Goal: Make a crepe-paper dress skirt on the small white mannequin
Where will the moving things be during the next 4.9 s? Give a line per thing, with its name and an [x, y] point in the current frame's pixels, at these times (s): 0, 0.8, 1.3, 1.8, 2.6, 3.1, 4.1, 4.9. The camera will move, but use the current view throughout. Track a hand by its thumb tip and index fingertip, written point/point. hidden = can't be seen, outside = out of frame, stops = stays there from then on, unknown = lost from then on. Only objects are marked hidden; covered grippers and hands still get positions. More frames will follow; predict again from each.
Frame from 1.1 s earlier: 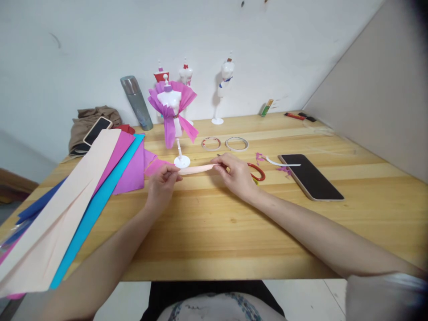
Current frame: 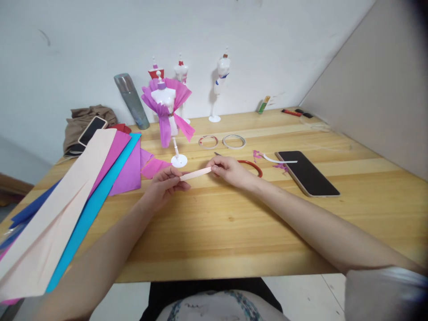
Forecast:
pleated pale pink crepe-paper strip: [196, 174] [198, 182] [192, 170] [192, 178] [191, 179] stops
left hand: [183, 177]/[179, 177] [186, 186]/[183, 186] [175, 171]/[175, 172] [174, 180]/[177, 182] [173, 180]/[177, 184] [178, 182]/[178, 187] [176, 181]/[178, 186] [181, 184]/[181, 189]
right hand: [212, 168]/[209, 172] [208, 175]/[203, 177] [209, 166]/[202, 166] [208, 174]/[201, 176] [209, 177]/[207, 182] [204, 179]/[206, 182] [202, 182]/[199, 181] [201, 182]/[202, 186]

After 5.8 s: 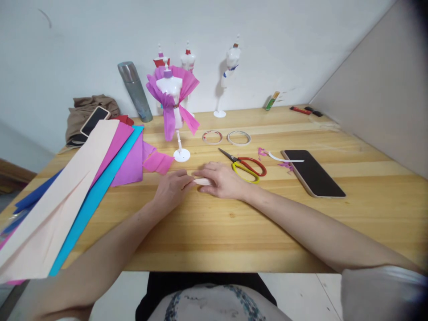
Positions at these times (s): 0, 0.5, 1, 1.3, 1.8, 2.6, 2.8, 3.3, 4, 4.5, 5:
pleated pale pink crepe-paper strip: [200, 182] [199, 183] [197, 176] [198, 170] [199, 162] [204, 169] [201, 171] [199, 170] [199, 170] [199, 168] [199, 171]
left hand: [192, 180]/[190, 188] [194, 182]/[192, 190] [188, 178]/[188, 183] [188, 174]/[184, 180] [191, 171]/[185, 182] [197, 178]/[192, 188] [196, 177]/[188, 192] [197, 176]/[200, 180] [201, 179]/[201, 187] stops
right hand: [199, 189]/[194, 177] [201, 183]/[203, 187] [206, 175]/[207, 179] [213, 162]/[213, 166] [201, 182]/[197, 168] [199, 184]/[196, 177] [201, 176]/[202, 169] [203, 154]/[206, 155] [200, 147]/[206, 155] [188, 172]/[190, 177] [197, 152]/[204, 163]

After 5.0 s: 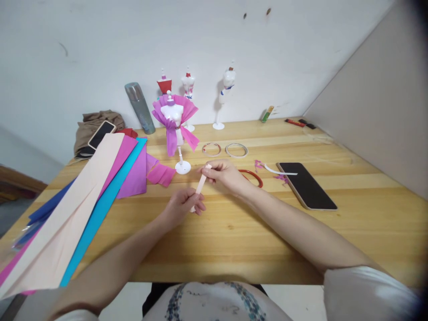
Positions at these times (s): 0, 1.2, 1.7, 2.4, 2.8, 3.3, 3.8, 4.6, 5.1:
pleated pale pink crepe-paper strip: [200, 186] [197, 186] [195, 180] [201, 181] [198, 184] [192, 178] [186, 173] [195, 179] [198, 187]
left hand: [204, 194]/[202, 201] [192, 186]/[185, 193] [191, 180]/[183, 191] [199, 176]/[200, 177] [199, 175]/[194, 185] [188, 168]/[190, 172] [180, 164]/[181, 166] [195, 177]/[198, 174] [206, 188]/[194, 196]
right hand: [198, 170]/[204, 179] [201, 185]/[203, 190] [204, 181]/[205, 185] [193, 180]/[198, 184] [191, 183]/[196, 187] [194, 186]/[194, 183] [203, 189]/[196, 181] [196, 187]/[193, 189] [198, 189]/[197, 189]

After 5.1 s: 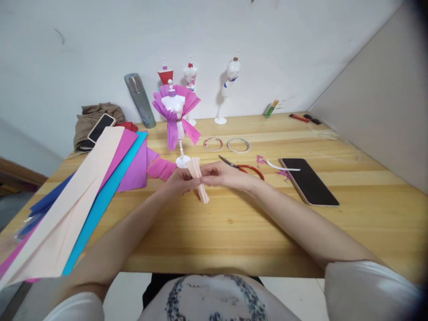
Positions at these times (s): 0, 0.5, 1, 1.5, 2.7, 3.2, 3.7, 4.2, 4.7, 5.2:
pleated pale pink crepe-paper strip: [199, 181] [203, 177] [206, 176] [204, 171] [186, 132] [191, 143] [198, 140] [198, 146] stops
left hand: [207, 181]/[195, 190] [210, 185]/[207, 187] [208, 176]/[194, 189] [207, 180]/[200, 184] [187, 142]/[179, 155] [194, 154]/[193, 163] [202, 159]/[205, 159] [207, 155]/[206, 158] [204, 154]/[204, 160] [200, 154]/[199, 162]
right hand: [198, 183]/[197, 183] [200, 172]/[205, 174] [200, 173]/[205, 174] [197, 174]/[201, 173] [187, 139]/[193, 137] [188, 148]/[191, 148] [189, 150]/[195, 151] [193, 150]/[200, 152] [191, 147]/[194, 145] [191, 150]/[194, 147]

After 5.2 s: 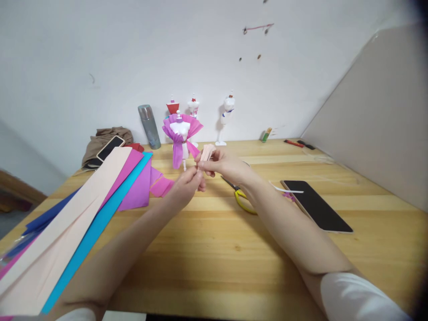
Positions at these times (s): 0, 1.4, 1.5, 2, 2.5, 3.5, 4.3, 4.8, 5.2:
pleated pale pink crepe-paper strip: [203, 163] [203, 173] [200, 182] [199, 183] [199, 172] [197, 161] [196, 163] [194, 169] [188, 176]
scissors with red and yellow handles: [241, 193] [241, 193] [241, 193] [241, 193] [237, 188] [216, 179] [219, 178] [222, 175] [222, 183]
left hand: [204, 172]/[203, 180] [208, 173]/[205, 187] [209, 171]/[207, 183] [204, 166]/[212, 178] [203, 174]/[210, 173] [196, 167]/[203, 168] [193, 167]/[198, 155] [199, 170]/[208, 169] [190, 165]/[194, 163]
right hand: [196, 167]/[199, 166] [199, 167]/[200, 161] [198, 169]/[200, 165] [233, 179]/[238, 179] [242, 193]/[232, 180] [205, 189]/[201, 173] [208, 187]/[202, 173] [210, 179]/[207, 174] [206, 185]/[208, 171]

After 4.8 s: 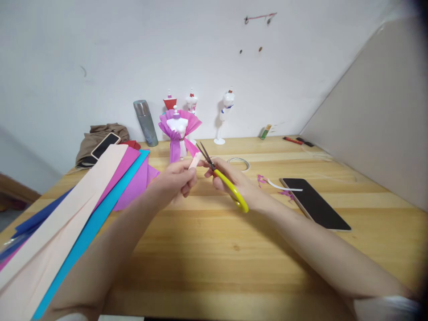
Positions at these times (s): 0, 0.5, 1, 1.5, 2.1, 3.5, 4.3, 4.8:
pleated pale pink crepe-paper strip: [192, 168] [185, 175] [192, 181] [201, 184] [217, 193] [210, 180] [208, 178] [207, 176]
scissors with red and yellow handles: [221, 176] [221, 183] [213, 202] [224, 199] [235, 169] [233, 165] stops
left hand: [197, 168]/[206, 168] [188, 163]/[192, 161] [202, 164]/[210, 176] unknown
right hand: [208, 177]/[205, 173] [204, 184]/[206, 169] [204, 197]/[194, 167] [205, 191]/[202, 166] [218, 180]/[204, 164] [210, 175]/[212, 154] stops

